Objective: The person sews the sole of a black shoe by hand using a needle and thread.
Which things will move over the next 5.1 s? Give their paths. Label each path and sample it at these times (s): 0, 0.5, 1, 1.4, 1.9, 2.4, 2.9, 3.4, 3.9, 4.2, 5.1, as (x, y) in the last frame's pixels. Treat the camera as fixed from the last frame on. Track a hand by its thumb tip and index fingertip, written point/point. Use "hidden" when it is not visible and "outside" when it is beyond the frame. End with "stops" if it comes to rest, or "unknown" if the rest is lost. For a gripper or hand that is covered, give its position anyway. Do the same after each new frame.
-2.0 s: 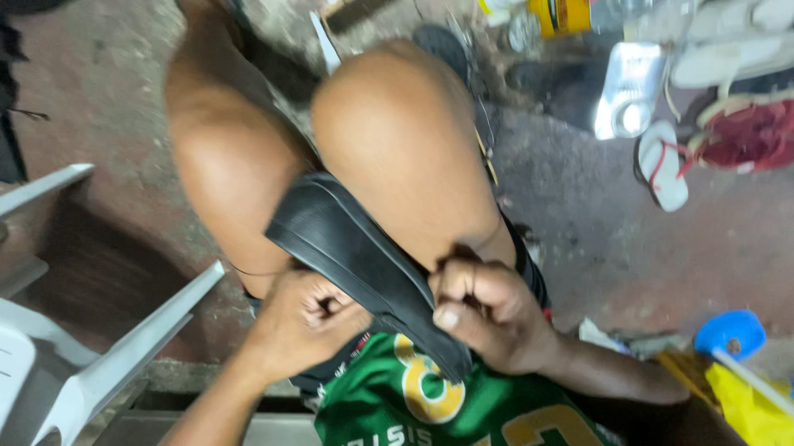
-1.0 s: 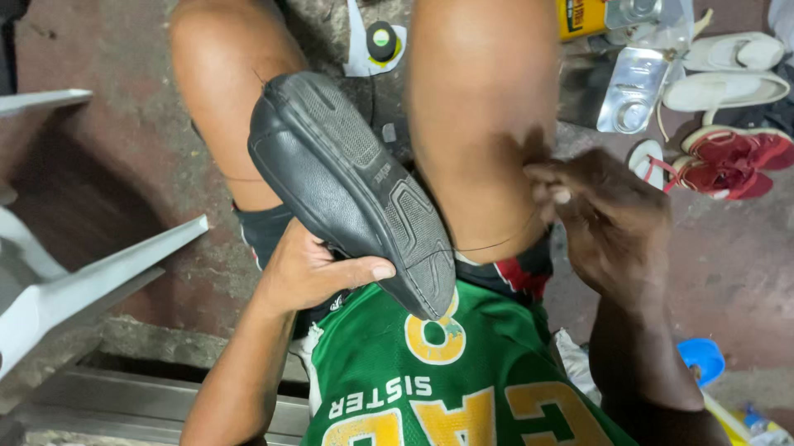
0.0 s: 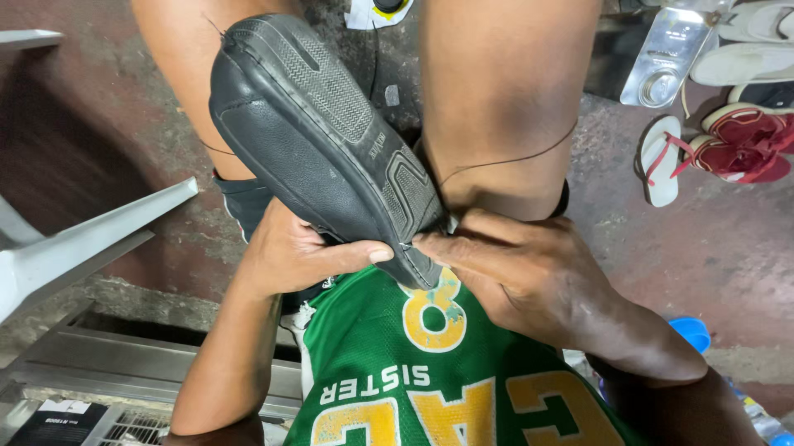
black leather shoe: (325, 149) (329, 152) (336, 139) (336, 138) (338, 140) (338, 140) (332, 148) (381, 127) (372, 145) stops
sewing awl needle: (411, 244) (413, 237) (418, 231) (420, 234) (424, 235) (427, 231) (421, 234) (473, 208) (461, 214) stops
left hand: (384, 254)/(385, 222) (395, 249)/(388, 218) (398, 245)/(387, 214) (402, 248)/(392, 218) (400, 245)/(394, 220) (398, 254)/(393, 218) (404, 252)/(390, 224) (187, 178)/(189, 178) (331, 217)/(315, 195) (308, 167)/(322, 189) (368, 206)/(393, 188)
right hand: (449, 266)/(425, 237) (447, 250)/(426, 224) (452, 253)/(431, 228) (441, 241)/(431, 223) (462, 236)/(428, 226) (473, 236)/(429, 225) (455, 249)/(440, 229) (481, 208)/(485, 216) (482, 210)/(471, 208) (482, 221)/(469, 214) (486, 230)/(474, 218)

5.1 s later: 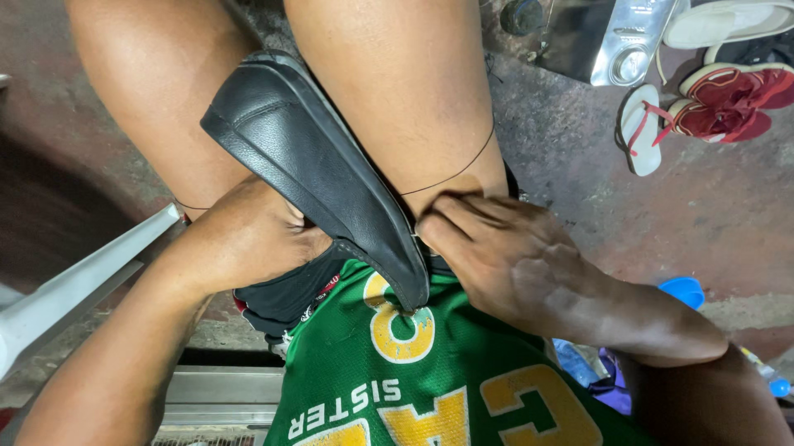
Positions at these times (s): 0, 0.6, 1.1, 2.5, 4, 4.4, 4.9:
black leather shoe: (320, 167) (309, 184) (281, 147) (315, 139) (336, 164) (347, 159) (322, 158)
sewing awl needle: (416, 234) (420, 237) (453, 236) (434, 206) (444, 250) (452, 248) (434, 250)
black thread: (459, 172) (442, 186) (442, 175) (423, 201) (465, 199) (477, 193) (482, 189)
left hand: (327, 231)/(352, 208) (328, 238)/(335, 217) (433, 261)/(421, 232) (413, 288)/(394, 162) (200, 207)/(209, 225) (287, 211)/(266, 201) (251, 228)/(205, 232)
right hand: (446, 244)/(431, 234) (452, 246)/(487, 230) (457, 247)/(517, 230) (459, 183)/(465, 185) (392, 280)/(405, 193) (400, 273)/(416, 191) (384, 278)/(389, 192)

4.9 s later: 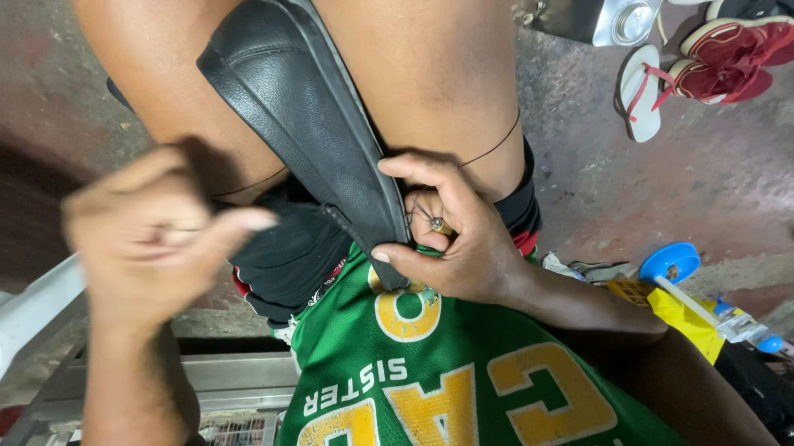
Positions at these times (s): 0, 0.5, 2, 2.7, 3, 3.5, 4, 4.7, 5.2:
black leather shoe: (316, 130) (309, 127) (306, 160) (300, 172) (302, 152) (282, 150) (281, 153) (277, 145) (274, 148)
sewing awl needle: (438, 224) (437, 215) (535, 150) (430, 173) (431, 144) (477, 156) (377, 241) (378, 224) (373, 228)
black thread: (490, 150) (487, 145) (468, 207) (485, 151) (491, 134) (425, 155) (184, 187) stops
left hand: (245, 207)/(195, 212) (243, 168)/(236, 145) (333, 215)/(344, 202) (336, 247)/(332, 238) (389, 254)/(355, 230) (336, 233)/(329, 199) (337, 245)/(336, 214) (353, 238)/(344, 203) (357, 243)/(345, 204)
right hand: (387, 255)/(388, 165) (390, 252)/(383, 158) (511, 169)/(505, 198) (392, 197)/(419, 211) (440, 162)/(433, 198) (506, 175)/(482, 157) (424, 250)/(389, 232) (423, 248)/(391, 220) (407, 234)/(388, 220)

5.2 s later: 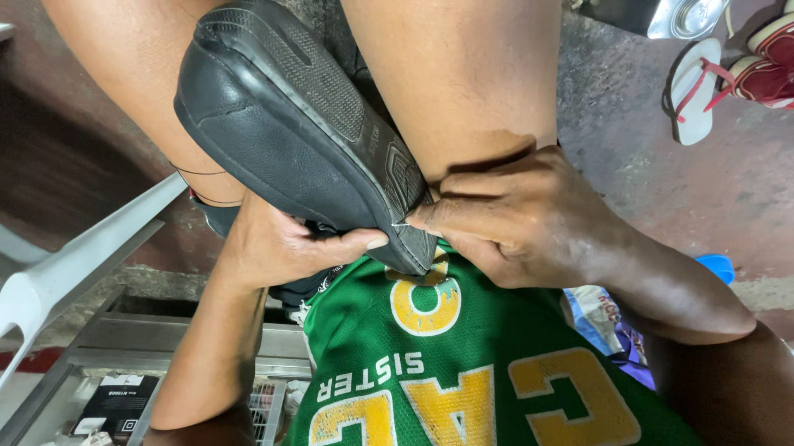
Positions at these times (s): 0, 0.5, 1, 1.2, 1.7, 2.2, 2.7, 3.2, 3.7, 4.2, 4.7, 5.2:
black leather shoe: (304, 134) (305, 131) (309, 134) (312, 133) (315, 131) (317, 128) (315, 128) (313, 129) (357, 139) (367, 133) (335, 132) (320, 135)
sewing awl needle: (401, 224) (401, 222) (410, 217) (413, 214) (419, 210) (419, 203) (429, 187) (431, 185) (461, 179) (464, 187) (434, 200) (423, 204)
black thread: (205, 172) (205, 172) (205, 172) (205, 172) (205, 172) (205, 172) (205, 172) (205, 172) (205, 172) (226, 202) (172, 156) (188, 160)
left hand: (382, 237)/(373, 196) (382, 234)/(373, 193) (393, 226)/(385, 192) (391, 229)/(386, 200) (401, 233)/(381, 194) (409, 225)/(383, 191) (391, 204)/(380, 181) (386, 209)/(372, 179) (124, 182)/(123, 175) (171, 194)/(201, 200) (348, 183)/(314, 204) (361, 198)/(375, 188)
right hand: (435, 232)/(418, 218) (427, 228)/(417, 215) (452, 223)/(421, 207) (459, 223)/(420, 204) (463, 216)/(433, 201) (444, 212)/(444, 206) (439, 185)/(442, 178) (447, 186)/(432, 181) (470, 182)/(466, 179) (475, 186)/(468, 181) (464, 198)/(446, 199) (451, 209)/(436, 199)

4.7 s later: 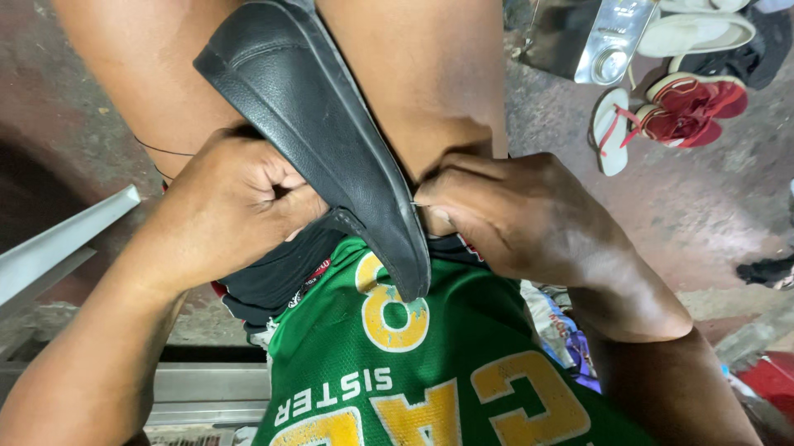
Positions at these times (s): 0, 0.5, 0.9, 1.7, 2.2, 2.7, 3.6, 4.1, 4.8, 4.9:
sewing awl needle: (416, 202) (405, 207) (416, 207) (434, 205) (427, 212) (407, 218) (418, 217) stops
black thread: (161, 150) (178, 155) (182, 162) (322, 217) (319, 223) (193, 178) (200, 181) (204, 175) stops
left hand: (333, 188)/(299, 206) (345, 201)/(359, 192) (341, 204)/(349, 193) (285, 225)/(271, 188) (288, 170)/(307, 194) (338, 213)/(357, 208) (348, 215)/(367, 201) (352, 220)/(354, 201) (349, 210)/(352, 195) (350, 209)/(353, 194)
right hand: (443, 201)/(427, 201) (431, 212)/(417, 201) (446, 205)/(429, 203) (452, 199)/(441, 195) (447, 207)/(433, 202) (435, 230)/(422, 209) (419, 230)/(455, 219) (421, 224)/(469, 213) (418, 225)/(448, 211) (419, 225)/(455, 214)

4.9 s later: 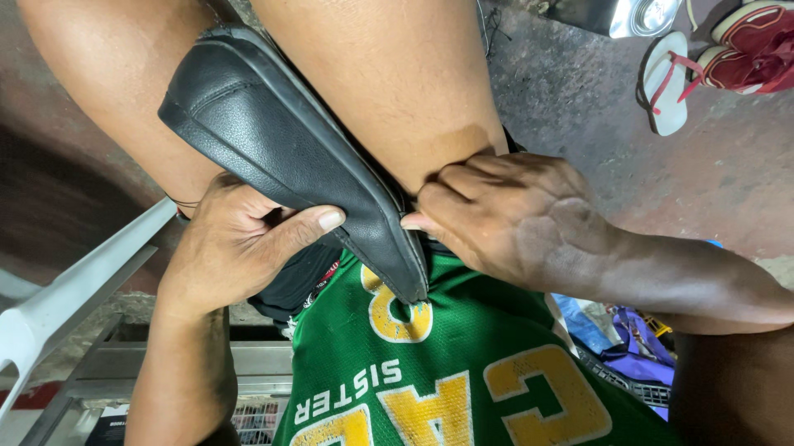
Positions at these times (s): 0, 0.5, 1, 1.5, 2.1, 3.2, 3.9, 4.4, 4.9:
black leather shoe: (298, 155) (298, 152) (292, 167) (280, 162) (290, 162) (289, 162) (291, 165) (293, 175) (293, 175)
sewing awl needle: (406, 217) (409, 221) (408, 243) (398, 264) (406, 246) (429, 230) (417, 236) (510, 155) (497, 199)
black thread: (186, 203) (184, 203) (184, 207) (170, 194) (172, 194) (172, 203) (411, 228) (485, 195) (270, 251)
left hand: (339, 218)/(342, 202) (336, 220)/(340, 204) (325, 239)/(332, 213) (305, 258)/(315, 234) (312, 242)/(321, 217) (319, 228)/(332, 202) (307, 224)/(264, 238) (177, 202)/(160, 227) (235, 257)/(154, 273)
right hand: (411, 229)/(451, 213) (440, 227)/(426, 224) (462, 232)/(427, 233) (452, 261)/(420, 253) (457, 245)/(434, 243) (460, 214)/(456, 219) (436, 237)/(442, 232) (508, 179)/(491, 199) (481, 231)/(474, 241)

